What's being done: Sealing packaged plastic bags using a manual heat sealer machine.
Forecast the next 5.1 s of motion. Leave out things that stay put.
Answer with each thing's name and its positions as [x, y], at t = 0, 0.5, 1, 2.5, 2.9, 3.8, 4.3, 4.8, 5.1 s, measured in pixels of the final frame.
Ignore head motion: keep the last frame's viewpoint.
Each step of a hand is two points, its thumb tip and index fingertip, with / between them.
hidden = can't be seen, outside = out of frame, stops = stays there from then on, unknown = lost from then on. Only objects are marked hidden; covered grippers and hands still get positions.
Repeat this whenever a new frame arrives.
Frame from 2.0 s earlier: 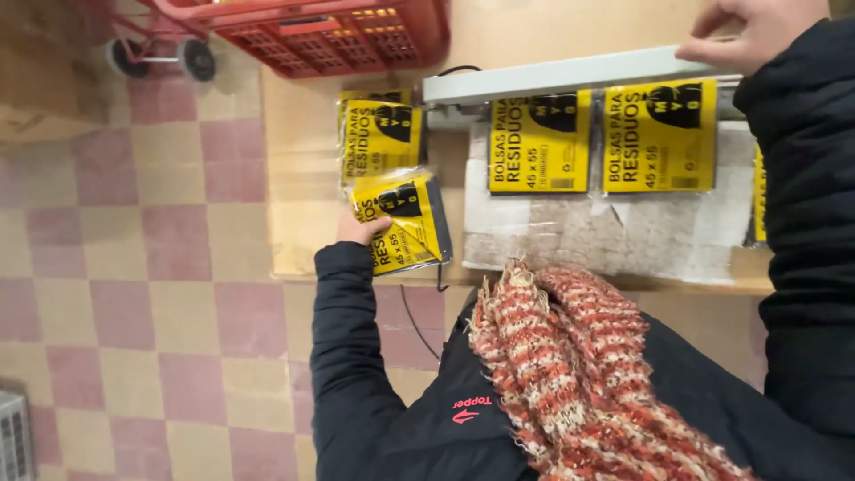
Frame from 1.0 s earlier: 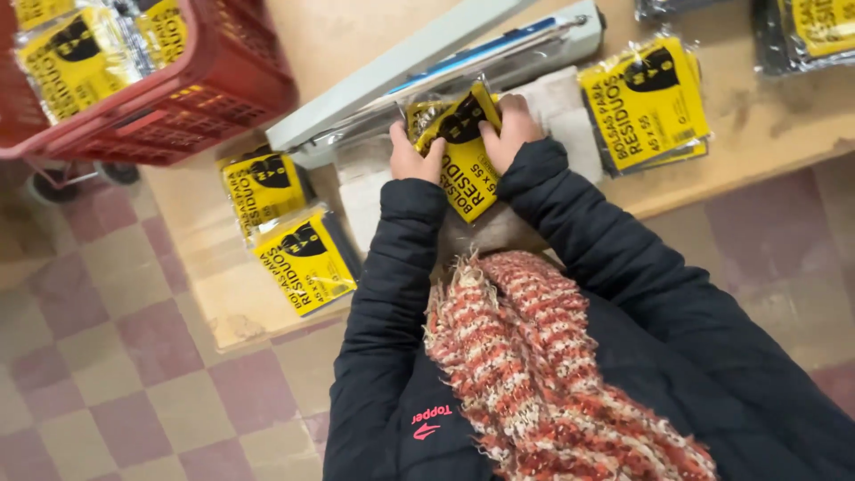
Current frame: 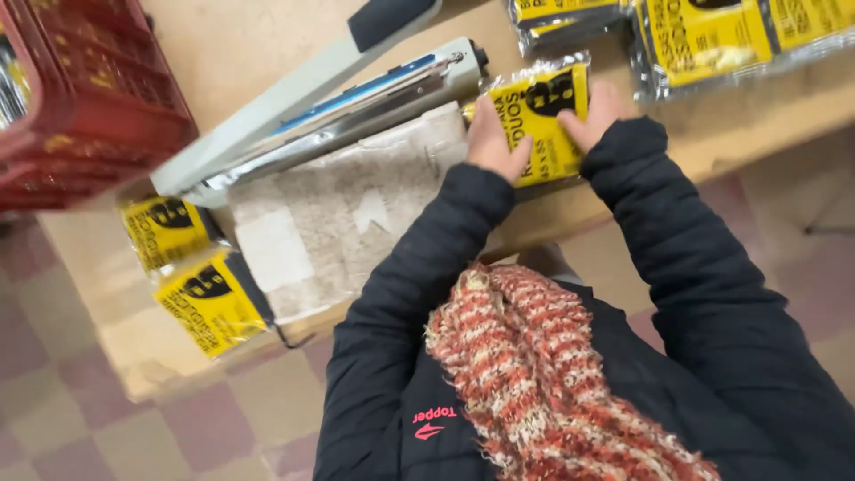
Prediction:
stack of yellow packets: [537, 140] [439, 168] [438, 202] [513, 220] [513, 211] [515, 216] [537, 214] [534, 206] [505, 206]
left hand: [528, 137]/[497, 97] [431, 212]/[435, 213] [424, 224]/[394, 197] [455, 274]/[423, 215] [465, 260]/[453, 225] [471, 250]/[464, 213] [500, 254]/[479, 203] [511, 250]/[481, 210] [481, 231]/[457, 207]
right hand: [567, 108]/[590, 90] [417, 158]/[420, 129] [451, 232]/[445, 194] [518, 218]/[493, 191] [545, 226]/[518, 199] [579, 245]/[549, 222] [582, 238]/[550, 217] [569, 239]/[538, 222] [509, 192]/[481, 181]

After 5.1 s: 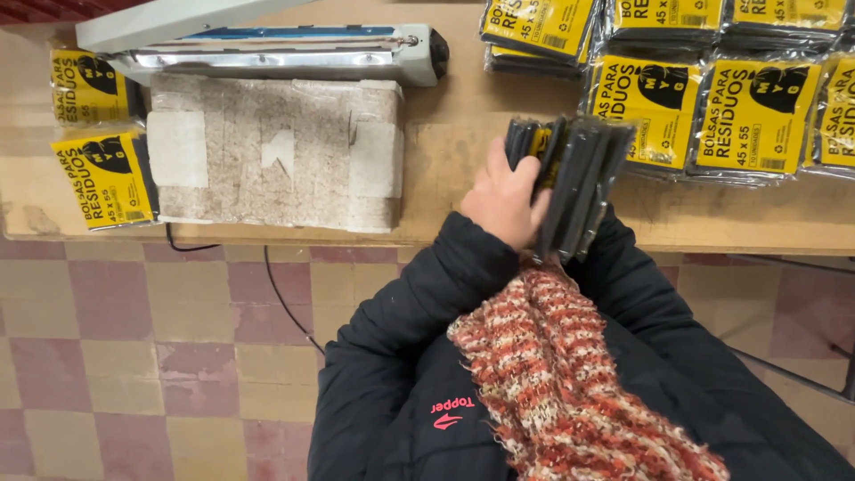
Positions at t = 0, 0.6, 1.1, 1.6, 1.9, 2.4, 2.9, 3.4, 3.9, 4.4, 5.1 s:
stack of yellow packets: [568, 184] [540, 173] [548, 192] [560, 228] [581, 229] [592, 253] [607, 238] outside outside outside hidden
left hand: [548, 197]/[535, 165] [514, 167]/[507, 157] [504, 190]/[501, 180] [507, 202]/[497, 210] [492, 258]/[502, 179] [497, 256]/[544, 208] [584, 310]/[549, 197] [515, 43]/outside outside outside outside
right hand: [567, 177]/[537, 161] [558, 166]/[530, 155] [566, 211]/[562, 176] [566, 225]/[567, 189] [578, 235]/[579, 195] [620, 246]/[604, 208] [598, 244]/[623, 193] outside unknown

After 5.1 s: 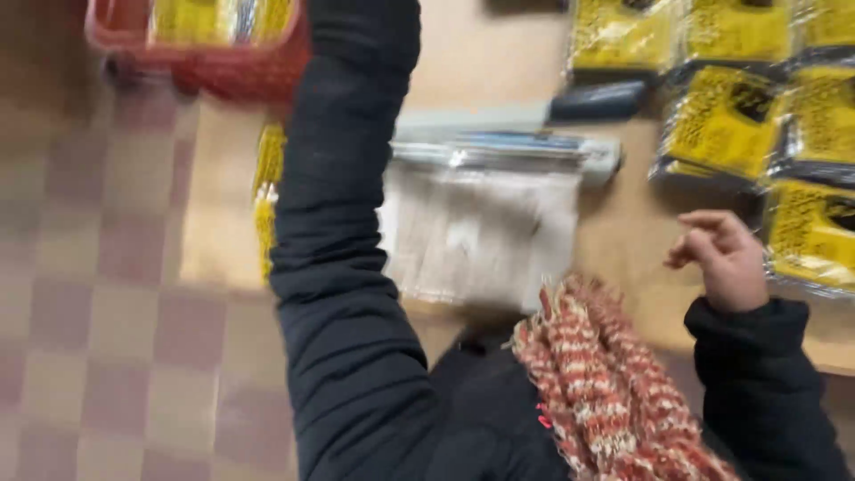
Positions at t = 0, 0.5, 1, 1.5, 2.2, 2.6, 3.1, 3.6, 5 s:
grey heat sealer lever arm: [468, 118] [468, 118] [468, 118] [468, 118] [468, 118] [468, 118] [468, 118] [468, 118] [541, 110]
yellow garbage bag packet: [265, 234] [321, 201] [363, 237] [497, 222] [548, 221] [565, 214] [574, 193] [577, 190] [563, 193]
yellow garbage bag packet: hidden hidden hidden [369, 235] [350, 203] [461, 210] [475, 191] [475, 186] [464, 178]
left hand: [354, 32]/[362, 49] [292, 203]/[290, 212] [330, 198]/[327, 197] [351, 209]/[333, 199] [320, 225]/[320, 224] [423, 166]/[419, 165] [431, 150]/[421, 156] [433, 150]/[422, 156] [509, 240]/[502, 208]
right hand: [686, 232]/[680, 221] [489, 235]/[497, 261] [390, 237]/[398, 206] [529, 205]/[529, 187] [603, 201]/[601, 202] [608, 163]/[612, 164] [629, 141]/[638, 142] [627, 139]/[642, 134] [566, 99]/[594, 82]

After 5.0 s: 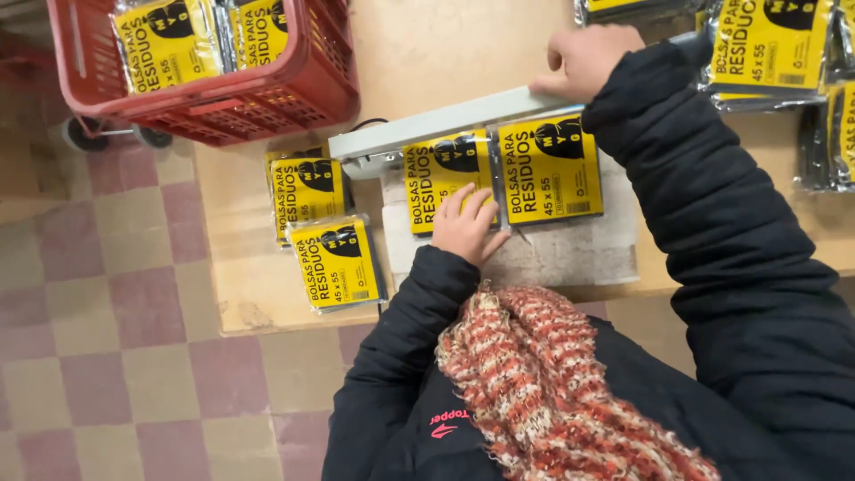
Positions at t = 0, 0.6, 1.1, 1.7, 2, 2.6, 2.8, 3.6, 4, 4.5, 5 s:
grey heat sealer lever arm: [514, 104] [499, 129] [492, 134] [499, 130] [508, 129] [535, 97] stops
yellow garbage bag packet: [549, 170] [549, 170] [549, 170] [549, 170] [549, 170] [549, 170] [563, 167] [589, 184] [706, 193] [675, 181] [699, 207]
yellow garbage bag packet: [449, 180] [457, 195] [457, 195] [463, 194] [463, 193] [455, 181] [464, 180] [547, 192] [669, 224] [660, 209] hidden
yellow garbage bag packet: [335, 263] [330, 258] [340, 266] [339, 263] [339, 263] [339, 263] [339, 263] [339, 263] [342, 232] [340, 241] [371, 238]
left hand: [506, 235]/[492, 204] [363, 249]/[371, 261] [315, 236]/[289, 237] [429, 210]/[406, 195] [457, 206]/[413, 182] [443, 188]/[403, 167] [440, 188]/[422, 178] [531, 209]/[508, 199] [404, 224]/[386, 226] [356, 232]/[331, 231] [349, 220]/[324, 217]
right hand: [537, 83]/[562, 60] [555, 117]/[581, 88] [562, 117]/[584, 99] [559, 114]/[579, 100] [555, 115]/[573, 102] [623, 99]/[628, 110] [602, 147]/[618, 143] [611, 179]/[637, 150] [723, 187]/[739, 164] [718, 162]/[716, 146] unknown

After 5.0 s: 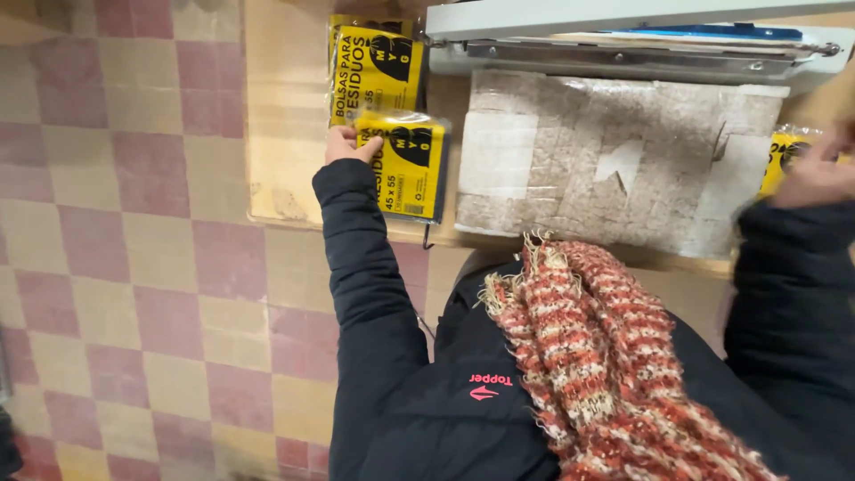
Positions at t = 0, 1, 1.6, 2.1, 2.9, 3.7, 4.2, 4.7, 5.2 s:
grey heat sealer lever arm: [628, 11] [628, 11] [628, 11] [628, 11] [628, 11] [628, 11] [628, 11] [611, 54] [584, 73]
yellow garbage bag packet: [401, 166] [474, 171] [641, 179] [639, 157] [645, 134] [638, 128] [650, 126] [640, 168] [640, 168]
yellow garbage bag packet: hidden [437, 201] [543, 191] [525, 154] [520, 121] [521, 117] [521, 118] [512, 153] [512, 153]
left hand: [382, 140]/[355, 131] [402, 150]/[389, 148] [471, 139]/[465, 136] [465, 96]/[449, 96] [450, 82]/[436, 92] [452, 77]/[438, 88] [454, 76]/[441, 89] [418, 98]/[403, 115] [331, 161]/[337, 172]

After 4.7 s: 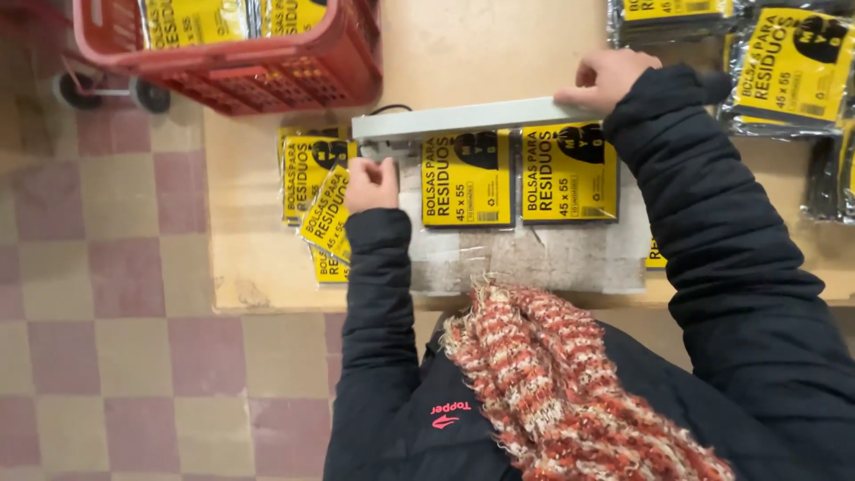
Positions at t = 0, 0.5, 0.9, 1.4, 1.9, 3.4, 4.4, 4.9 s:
grey heat sealer lever arm: [534, 111] [524, 126] [527, 134] [531, 135] [548, 137] [587, 96] stops
yellow garbage bag packet: [569, 172] [569, 172] [569, 172] [569, 172] [569, 172] [533, 176] [701, 202] [705, 203]
yellow garbage bag packet: [468, 178] [468, 178] [468, 178] [468, 178] [468, 178] [485, 184] [686, 207] [705, 227]
yellow garbage bag packet: [330, 214] [355, 217] [371, 224] [364, 258] [375, 255] [458, 258] [504, 215] [509, 217]
left hand: [389, 161]/[378, 176] [318, 223]/[324, 232] [356, 184]/[339, 175] [331, 223]/[325, 224] [334, 217]/[323, 222] [421, 201]/[422, 197] [462, 173]/[459, 171] [453, 183]/[451, 178]
right hand: [558, 97]/[586, 85] [577, 116]/[603, 100] [584, 125]/[607, 113] [584, 125]/[604, 115] [588, 124]/[611, 113] [560, 167]/[564, 156] [721, 200]/[736, 179] [552, 185]/[547, 177]

